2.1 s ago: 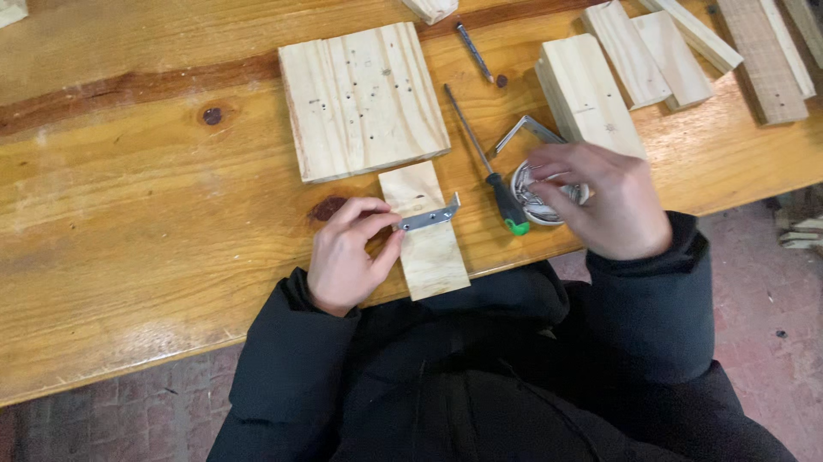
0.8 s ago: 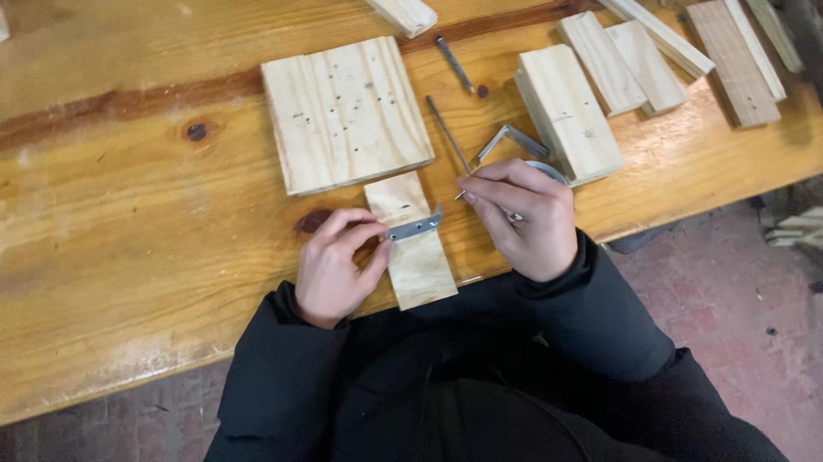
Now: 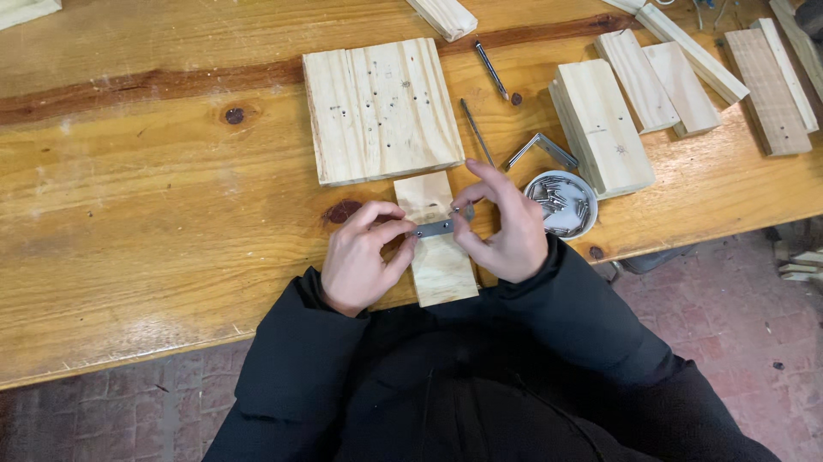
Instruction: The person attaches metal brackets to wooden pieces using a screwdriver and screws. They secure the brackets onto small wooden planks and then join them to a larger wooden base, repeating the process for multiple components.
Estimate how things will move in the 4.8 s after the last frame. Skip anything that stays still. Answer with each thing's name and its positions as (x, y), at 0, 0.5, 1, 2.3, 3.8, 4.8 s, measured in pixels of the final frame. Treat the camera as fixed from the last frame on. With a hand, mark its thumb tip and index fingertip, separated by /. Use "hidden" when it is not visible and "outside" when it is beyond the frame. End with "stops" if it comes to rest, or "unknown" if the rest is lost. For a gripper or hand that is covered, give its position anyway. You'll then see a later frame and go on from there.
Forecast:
screwdriver with green and black handle: (490, 162) (490, 162) (490, 162) (490, 162) (514, 176) (509, 176)
small silver screw: (454, 212) (447, 224) (445, 227) (445, 227) (443, 234) (446, 234)
left hand: (413, 238)/(414, 230) (414, 238)/(415, 231) (416, 237)/(414, 231) (413, 238)/(411, 230) (445, 270)/(443, 235) (445, 268)/(443, 235)
right hand: (456, 214)/(465, 164) (453, 227)/(440, 172) (453, 232)/(437, 182) (504, 215)/(515, 179) (523, 139)/(594, 72) (506, 129)/(580, 73)

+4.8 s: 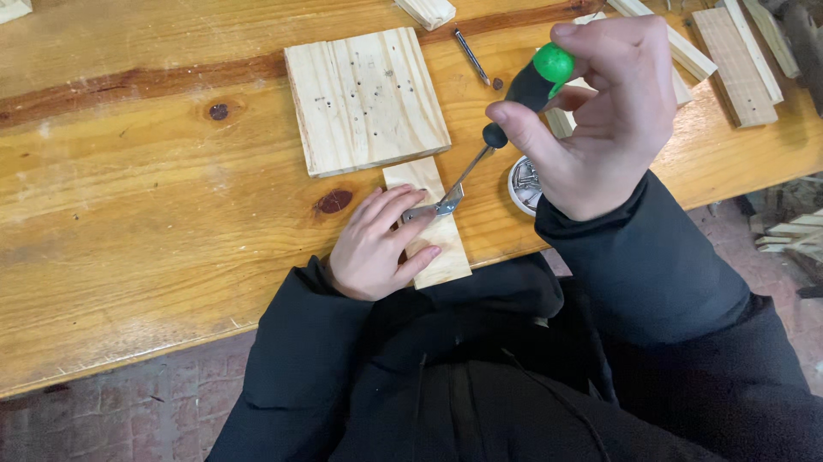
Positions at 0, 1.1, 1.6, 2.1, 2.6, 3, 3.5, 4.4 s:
screwdriver with green and black handle: (496, 133) (492, 132) (491, 133) (489, 135) (490, 142) (486, 138) stops
left hand: (437, 248)/(433, 216) (438, 249)/(434, 217) (438, 247)/(434, 214) (438, 247)/(434, 214) (437, 241)/(429, 212) (428, 231)/(422, 203) stops
right hand: (490, 97)/(558, 35) (492, 103)/(551, 44) (480, 123)/(541, 52) (483, 118)/(543, 52) (493, 117)/(549, 63) (481, 115)/(536, 54) (492, 131)/(528, 57) (509, 123)/(553, 60)

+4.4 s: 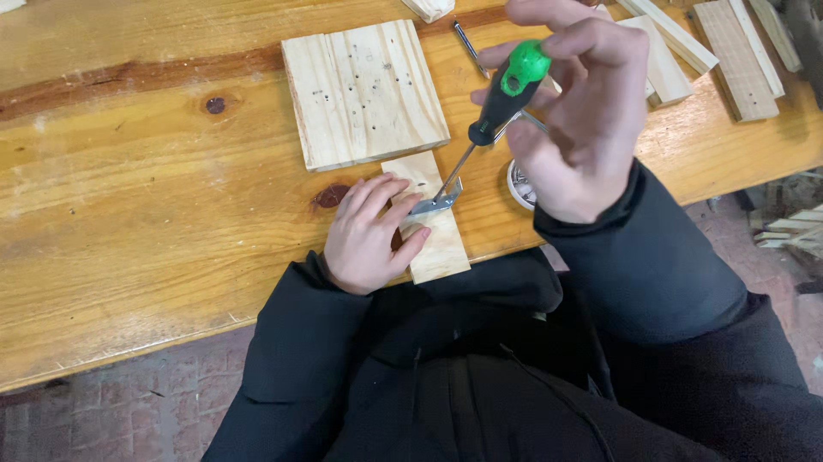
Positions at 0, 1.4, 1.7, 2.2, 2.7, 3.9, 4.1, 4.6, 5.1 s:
screwdriver with green and black handle: (482, 132) (476, 136) (478, 140) (474, 140) (465, 148) (493, 146) (497, 152) (474, 171) (469, 170)
left hand: (426, 228)/(420, 199) (427, 228)/(419, 199) (427, 227)/(419, 199) (426, 226)/(418, 198) (426, 229)/(419, 199) (432, 262)/(408, 199) stops
right hand: (508, 118)/(553, 53) (505, 121)/(531, 61) (484, 122)/(540, 69) (494, 130)/(533, 71) (477, 144)/(515, 84) (500, 172)/(541, 187) (500, 175)/(535, 194) (476, 197)/(508, 215) (516, 187)/(537, 205)

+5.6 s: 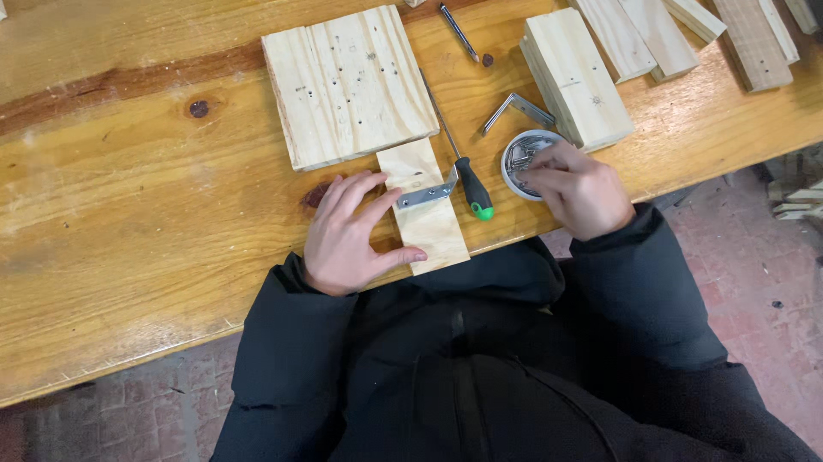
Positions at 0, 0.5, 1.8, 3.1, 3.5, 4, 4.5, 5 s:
screwdriver with green and black handle: (460, 159) (460, 159) hidden (459, 159) (488, 124) (488, 142) (459, 127) (443, 123)
right hand: (532, 174)/(526, 181) (524, 162)/(520, 165) (405, 195)/(409, 204) (491, 197)/(461, 195) (508, 161)/(498, 129) (535, 132)/(562, 72) (477, 84)/(518, 39) (443, 104)/(486, 48)

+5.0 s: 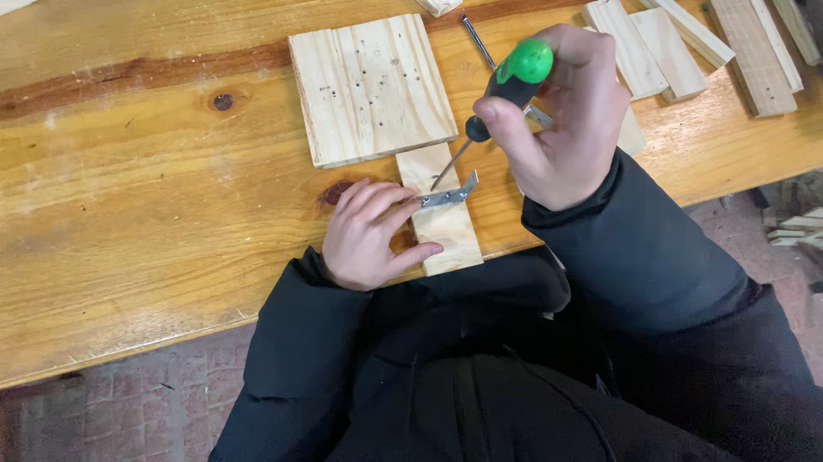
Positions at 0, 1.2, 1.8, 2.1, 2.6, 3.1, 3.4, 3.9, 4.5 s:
screwdriver with green and black handle: (478, 127) (457, 127) (450, 120) (465, 122) (459, 135) (452, 128) (457, 129) (453, 135) (454, 126)
left hand: (441, 249)/(420, 205) (441, 249)/(422, 206) (441, 249)/(420, 206) (440, 249)/(421, 207) (441, 249)/(420, 207) (441, 249)/(419, 206) (435, 238)/(416, 199) stops
right hand: (482, 108)/(526, 58) (452, 116)/(493, 17) (452, 105)/(488, 19) (450, 116)/(517, 33) (481, 131)/(500, 62) (473, 115)/(485, 41) (453, 116)/(496, 42) (473, 124)/(481, 52) (473, 115)/(484, 33)

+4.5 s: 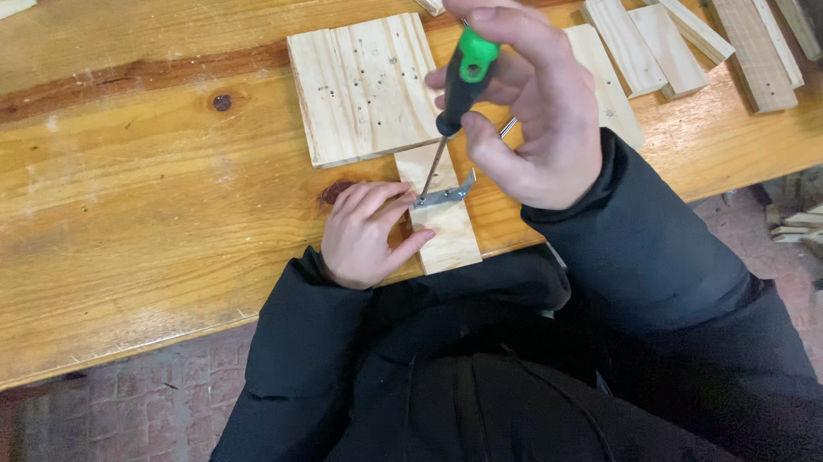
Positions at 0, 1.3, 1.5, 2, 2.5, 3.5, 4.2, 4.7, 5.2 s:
screwdriver with green and black handle: (449, 122) (446, 129) (448, 129) (450, 132) (450, 129) (446, 128) (451, 134) (548, 85) (495, 147)
left hand: (433, 231)/(416, 198) (433, 232)/(414, 197) (433, 230)/(414, 195) (434, 230)/(416, 196) (434, 231)/(416, 195) (432, 230)/(415, 196) (432, 230)/(415, 195) (432, 219)/(417, 196) (423, 201)/(421, 197)
right hand: (468, 111)/(477, 28) (460, 123)/(475, 44) (434, 125)/(478, 49) (432, 131)/(482, 60) (445, 120)/(475, 52) (454, 112)/(466, 32) (442, 131)/(475, 51) (559, 96)/(593, 86) (499, 166)/(517, 171)

